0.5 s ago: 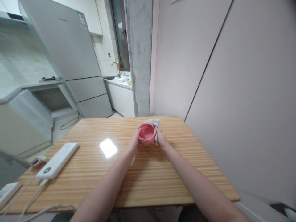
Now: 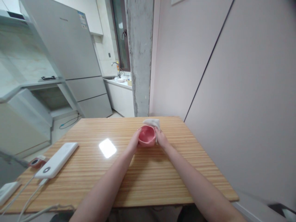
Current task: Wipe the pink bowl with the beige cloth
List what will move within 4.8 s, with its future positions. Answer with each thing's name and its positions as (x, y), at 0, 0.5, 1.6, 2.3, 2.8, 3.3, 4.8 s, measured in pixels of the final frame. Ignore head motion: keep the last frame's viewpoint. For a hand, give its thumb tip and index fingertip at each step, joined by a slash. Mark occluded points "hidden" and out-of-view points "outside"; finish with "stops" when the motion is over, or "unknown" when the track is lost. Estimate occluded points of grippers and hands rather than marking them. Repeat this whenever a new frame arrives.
pink bowl: (147, 136) (147, 136) (145, 132) (146, 130) (141, 129) stops
beige cloth: (155, 125) (156, 125) (156, 125) (156, 128) (147, 143) stops

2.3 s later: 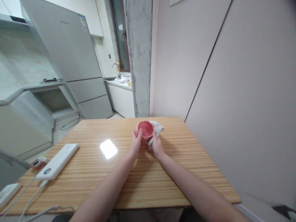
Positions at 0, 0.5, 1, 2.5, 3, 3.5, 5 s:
pink bowl: (146, 131) (141, 130) (141, 130) (142, 132) (137, 128) (149, 126) (180, 126)
beige cloth: (156, 129) (147, 144) (147, 144) (148, 144) (143, 149) (142, 157) (138, 139)
left hand: (140, 128)/(140, 128) (139, 127)/(140, 126) (136, 127)/(137, 126) (139, 129)/(139, 127) (132, 126)/(132, 126) (143, 126)/(144, 125) (117, 129)/(115, 127)
right hand: (154, 130)/(150, 130) (149, 130)/(145, 132) (149, 129)/(146, 131) (150, 130)/(148, 131) (143, 137)/(140, 140) (148, 135)/(151, 131) (158, 133)/(158, 128)

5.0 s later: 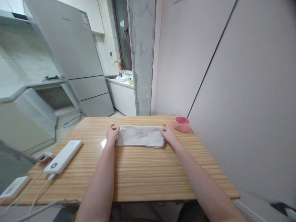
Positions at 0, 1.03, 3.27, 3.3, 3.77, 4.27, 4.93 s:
pink bowl: (182, 124) (182, 124) (182, 124) (182, 124) (182, 124) (182, 124) (159, 121)
beige cloth: (141, 136) (142, 136) (189, 149) stops
right hand: (160, 131)/(160, 126) (159, 138)/(158, 131) (139, 138)/(139, 134) (139, 138)/(139, 134) (140, 138)/(139, 134) (153, 127)/(154, 121) (160, 129)/(159, 128)

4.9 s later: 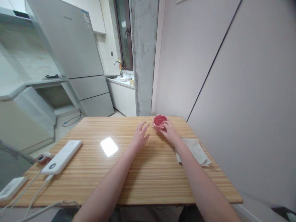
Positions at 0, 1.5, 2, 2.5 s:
pink bowl: (160, 122) (98, 129) stops
beige cloth: (194, 152) (154, 150) (99, 149) (90, 151)
left hand: (148, 134)/(149, 126) (130, 133)/(126, 126) (94, 148)/(94, 136) (127, 133)/(127, 136)
right hand: (160, 130)/(160, 129) (145, 140)/(148, 140) (148, 134)/(149, 135) unknown

